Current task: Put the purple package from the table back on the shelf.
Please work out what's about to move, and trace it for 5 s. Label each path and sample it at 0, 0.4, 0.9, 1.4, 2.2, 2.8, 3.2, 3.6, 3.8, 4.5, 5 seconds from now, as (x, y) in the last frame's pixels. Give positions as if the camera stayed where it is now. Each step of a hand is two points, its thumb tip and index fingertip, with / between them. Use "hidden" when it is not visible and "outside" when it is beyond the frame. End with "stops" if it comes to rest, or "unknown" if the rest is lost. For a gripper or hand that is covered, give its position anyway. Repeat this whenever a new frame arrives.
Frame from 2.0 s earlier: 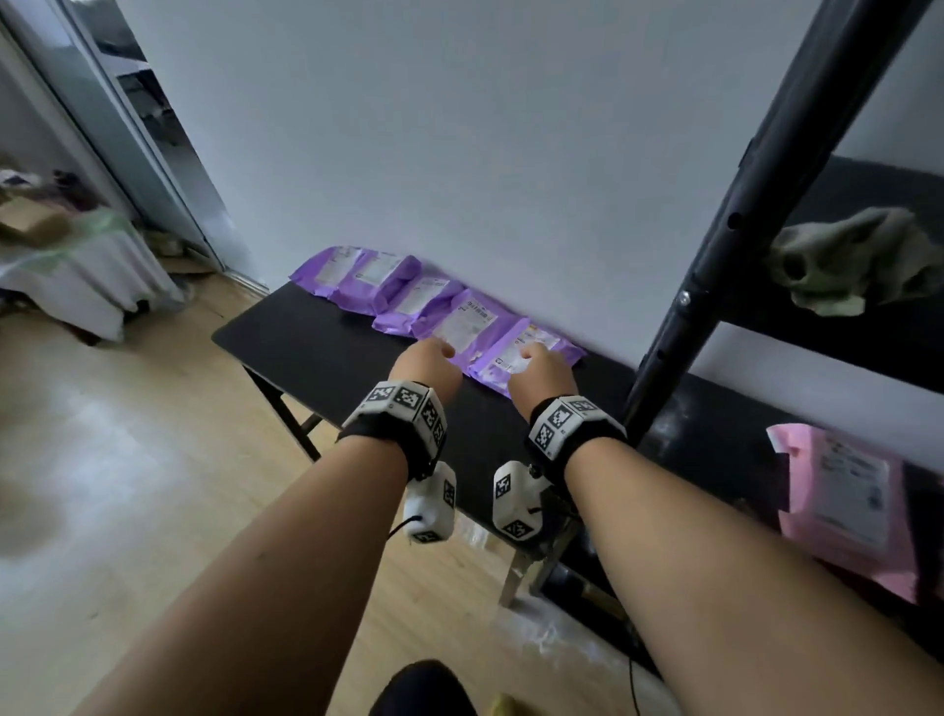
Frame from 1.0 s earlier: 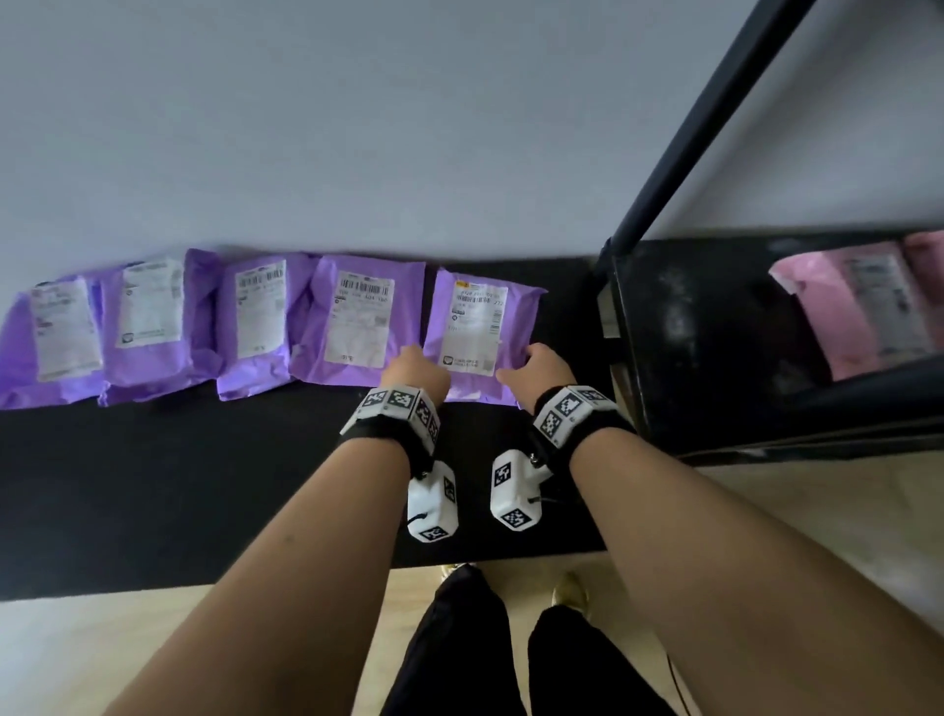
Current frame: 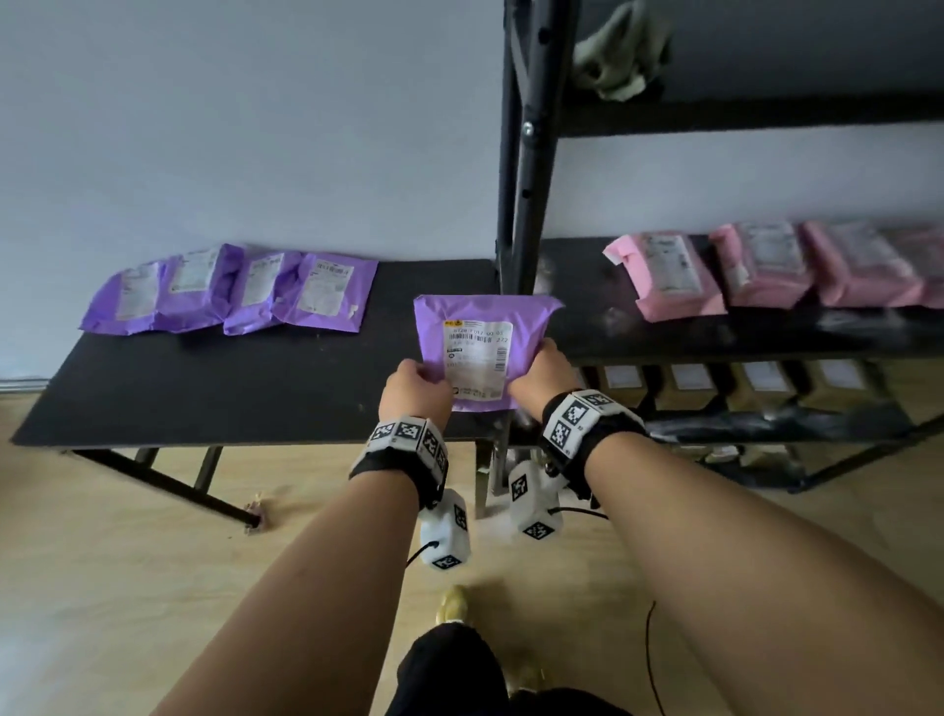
purple package with white label: (479, 350) (691, 306) outside outside outside outside stops
left hand: (436, 379)/(432, 371) (636, 332)/(626, 329) outside outside outside outside outside (379, 219)/(369, 164) (305, 302)/(296, 258) (277, 349)/(271, 329) (279, 312)/(282, 300)
right hand: (511, 381)/(524, 355) (743, 346)/(759, 324) outside outside outside outside outside (530, 178)/(504, 129) (446, 261)/(424, 222) (359, 319)/(354, 305) (352, 311)/(360, 306)

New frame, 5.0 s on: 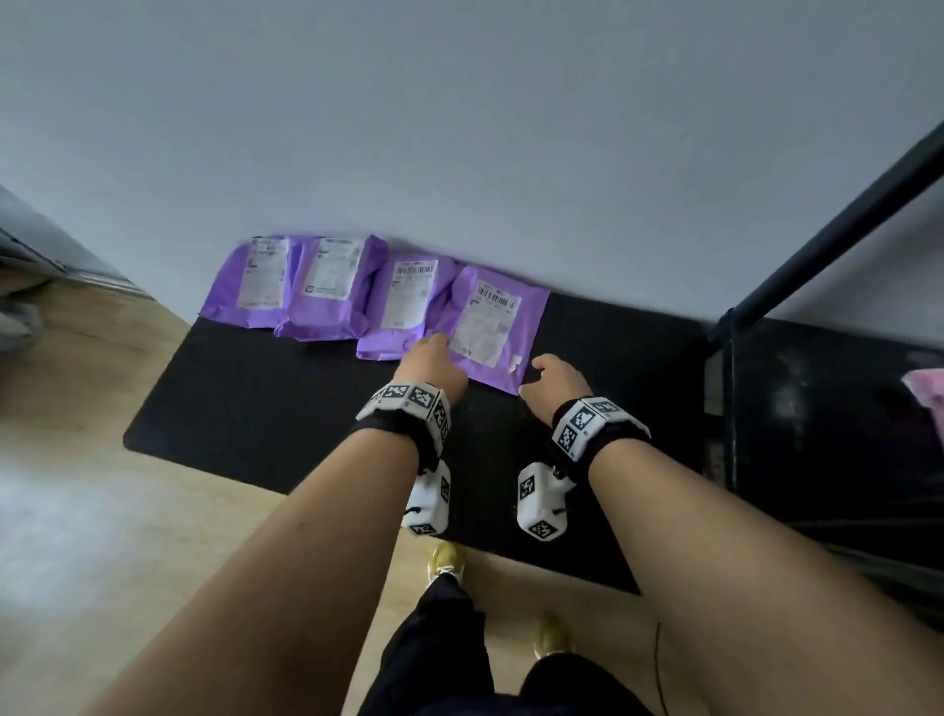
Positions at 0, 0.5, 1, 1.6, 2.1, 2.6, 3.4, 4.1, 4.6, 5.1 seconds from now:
purple package with white label: (490, 325) (495, 333) (509, 378) (497, 412) (726, 467) outside outside outside stops
left hand: (444, 374)/(444, 348) (463, 373)/(461, 367) (470, 419)/(469, 401) (464, 487)/(465, 506) (649, 625)/(644, 610) outside unknown
right hand: (530, 384)/(535, 371) (521, 372)/(531, 368) (566, 408)/(559, 408) (603, 469)/(588, 451) (906, 681)/(884, 634) unknown

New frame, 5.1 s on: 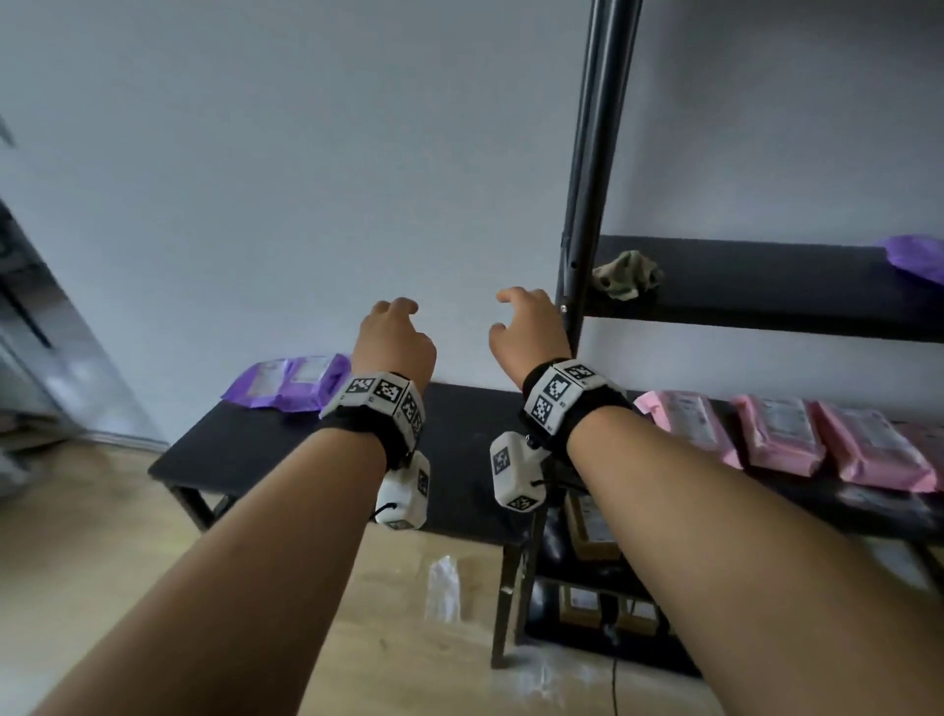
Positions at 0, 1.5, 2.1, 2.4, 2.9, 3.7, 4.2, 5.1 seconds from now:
purple package with white label: (338, 378) (358, 405) (373, 417) (366, 386) (446, 300) (867, 196) (851, 257) (907, 249)
left hand: (403, 337)/(410, 303) (296, 427)/(300, 422) (299, 424)/(304, 418) (312, 417)/(309, 419) (389, 361)/(380, 341) (813, 262)/(787, 237) (820, 265)/(794, 253) (790, 267)/(784, 241)
right hand: (501, 323)/(499, 294) (358, 404)/(365, 409) (370, 412)/(375, 415) (379, 407)/(373, 406) (461, 370)/(461, 372) (938, 255)/(925, 255) outside/(925, 226) (897, 254)/(882, 237)

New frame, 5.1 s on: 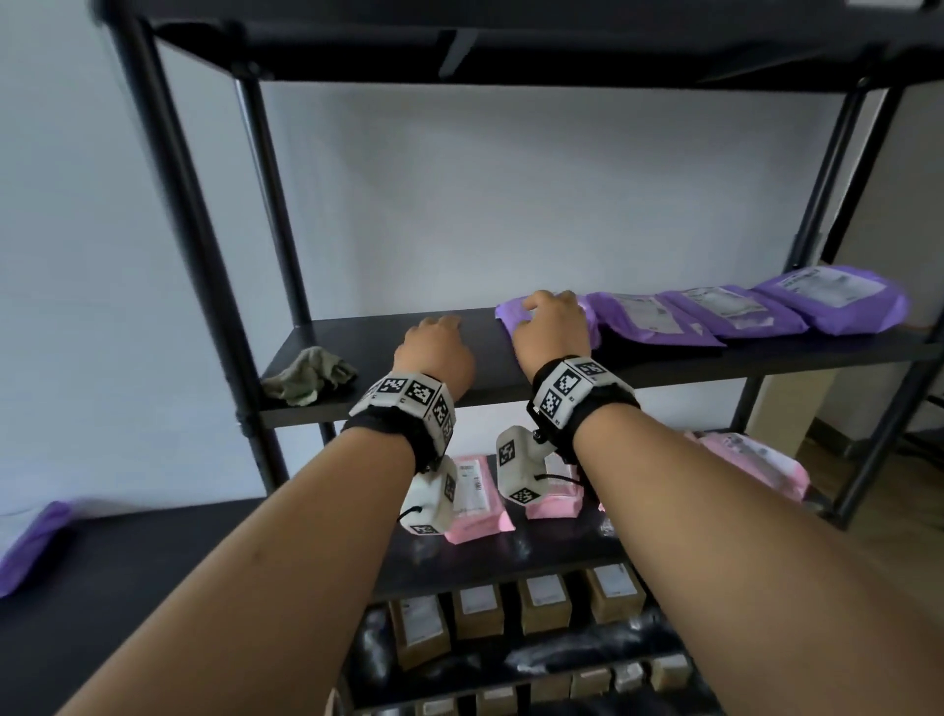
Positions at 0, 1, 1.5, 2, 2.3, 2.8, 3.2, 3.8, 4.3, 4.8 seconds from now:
purple package with white label: (32, 543) (32, 543) (32, 543) (32, 543) (32, 543) outside (5, 581) (7, 579) (72, 536) (276, 396)
left hand: (459, 344)/(458, 317) outside outside outside outside outside outside outside outside (132, 493)/(133, 495)
right hand: (538, 321)/(532, 306) (53, 589)/(72, 551) (10, 583)/(21, 559) outside outside/(9, 559) outside outside/(6, 600) outside/(10, 620) (22, 629)/(44, 609) (228, 498)/(247, 490)

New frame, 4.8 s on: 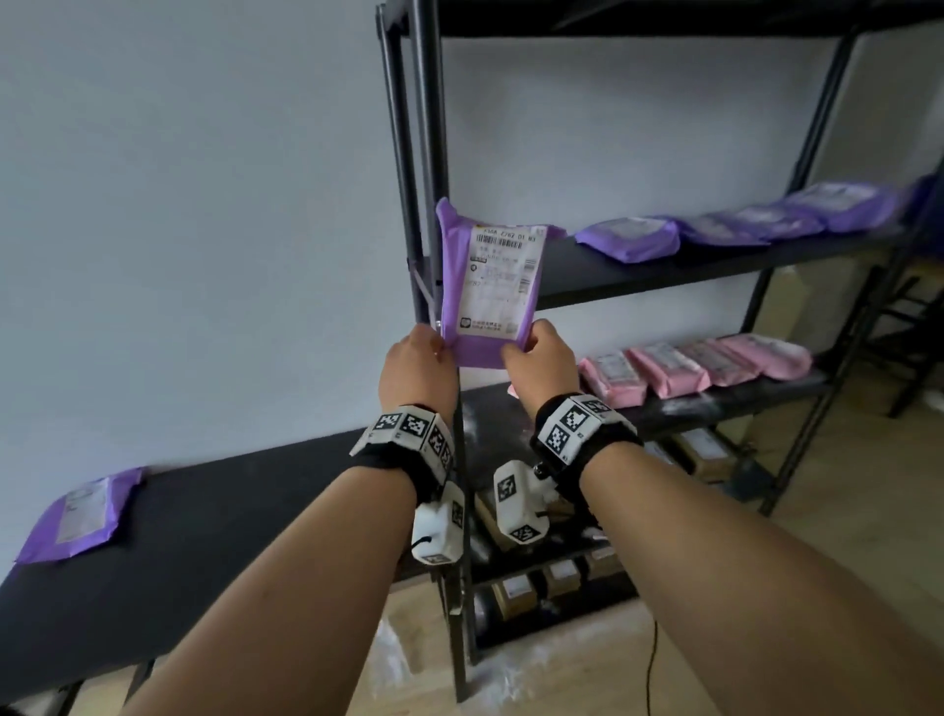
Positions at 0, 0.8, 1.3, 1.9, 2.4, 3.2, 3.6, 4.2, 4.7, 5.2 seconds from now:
purple package with white label: (494, 286) (568, 225) (565, 236) stops
purple package with white label: (80, 515) (80, 515) (80, 515) (80, 515) (80, 515) (80, 515) (80, 515) (84, 510) (106, 509) (142, 498)
left hand: (442, 348)/(439, 350) (569, 237)/(569, 245) (576, 232)/(570, 235) (453, 279)/(457, 262) (227, 495)/(216, 472) (95, 562)/(77, 549) (51, 560)/(47, 551) (29, 549)/(39, 553) (59, 558)/(59, 561) (100, 557)/(107, 554)
right hand: (505, 347)/(511, 343) (619, 224)/(611, 233) (624, 231)/(616, 222) (510, 267)/(503, 260) (302, 456)/(303, 427) (162, 519)/(172, 499) (124, 512)/(140, 496) (119, 517)/(122, 521) (158, 514)/(151, 516) (213, 496)/(208, 501)

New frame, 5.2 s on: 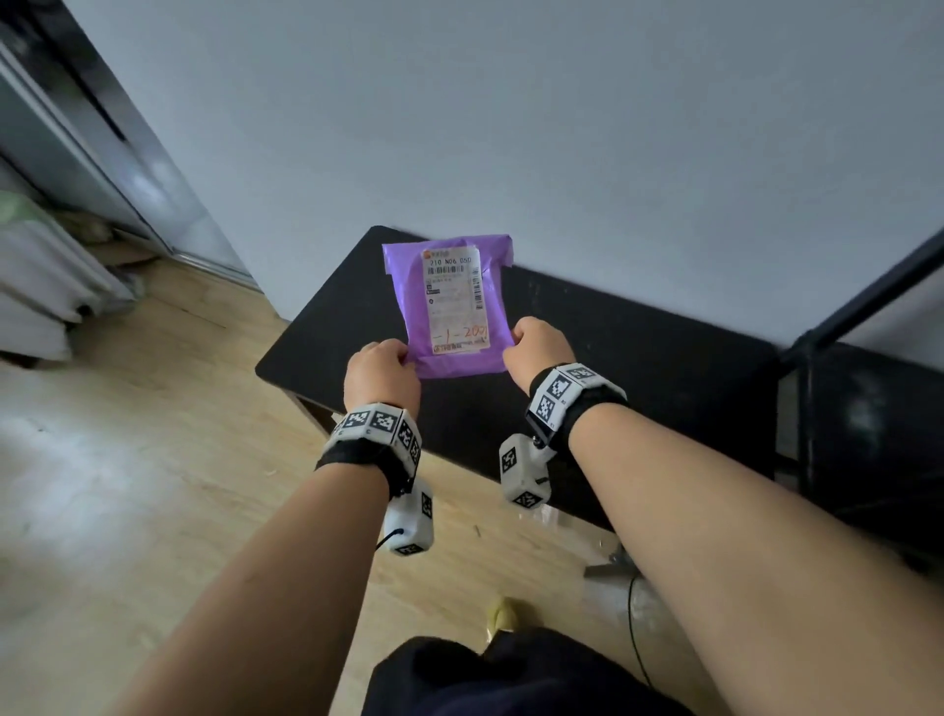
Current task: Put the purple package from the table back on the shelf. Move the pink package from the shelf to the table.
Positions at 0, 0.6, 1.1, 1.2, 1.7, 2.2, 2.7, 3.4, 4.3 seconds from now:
purple package with white label: (451, 304) (698, 363) outside outside outside outside outside outside outside
left hand: (403, 354)/(407, 351) (572, 448)/(582, 435) outside outside unknown
right hand: (520, 347)/(513, 349) (771, 501)/(763, 487) outside outside unknown

